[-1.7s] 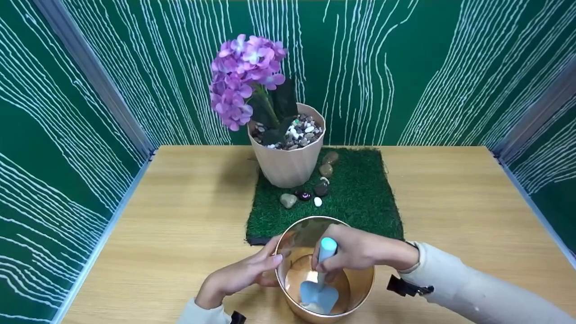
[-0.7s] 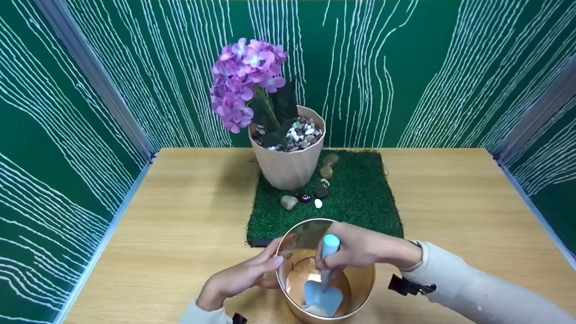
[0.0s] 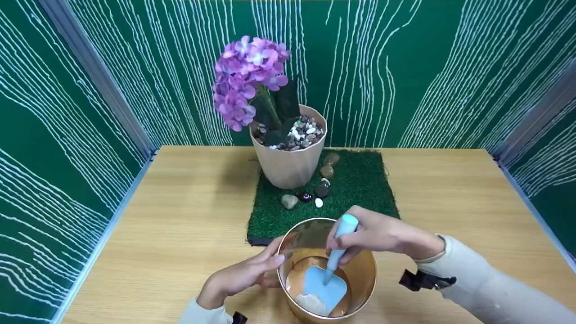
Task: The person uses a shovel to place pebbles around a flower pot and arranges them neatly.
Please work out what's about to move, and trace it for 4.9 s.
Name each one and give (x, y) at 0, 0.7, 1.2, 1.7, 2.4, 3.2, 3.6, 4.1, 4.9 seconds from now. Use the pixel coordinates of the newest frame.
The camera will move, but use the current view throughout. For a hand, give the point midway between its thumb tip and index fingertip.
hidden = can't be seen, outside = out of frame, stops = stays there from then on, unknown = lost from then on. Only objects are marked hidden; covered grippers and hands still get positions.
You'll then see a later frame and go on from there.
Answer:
light blue garden shovel: (332, 264) (336, 261) (339, 259) (352, 231) (368, 185) (345, 201) (339, 204) (337, 207) (338, 210)
large pale oval pebble: (311, 305) (307, 297) (311, 287) (321, 250) (334, 194) (314, 207) (308, 209) stops
right hand: (340, 247) (353, 238) (361, 232) (380, 205) (397, 165) (366, 186) (360, 190) (357, 194) (357, 195)

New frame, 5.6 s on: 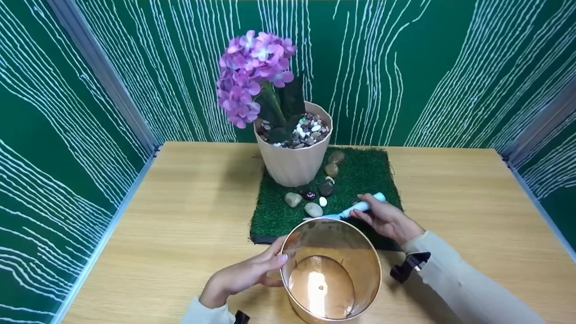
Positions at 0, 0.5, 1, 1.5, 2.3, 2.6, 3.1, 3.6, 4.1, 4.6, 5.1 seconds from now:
light blue garden shovel: (347, 213) (361, 213) (387, 214) (405, 211) (430, 200) (437, 198) (441, 204) (440, 209) (436, 213) (433, 212) (432, 213)
right hand: (368, 198) (385, 198) (414, 199) (434, 199) (463, 194) (468, 194) (458, 207) (447, 218) (441, 223) (442, 231) (444, 237)

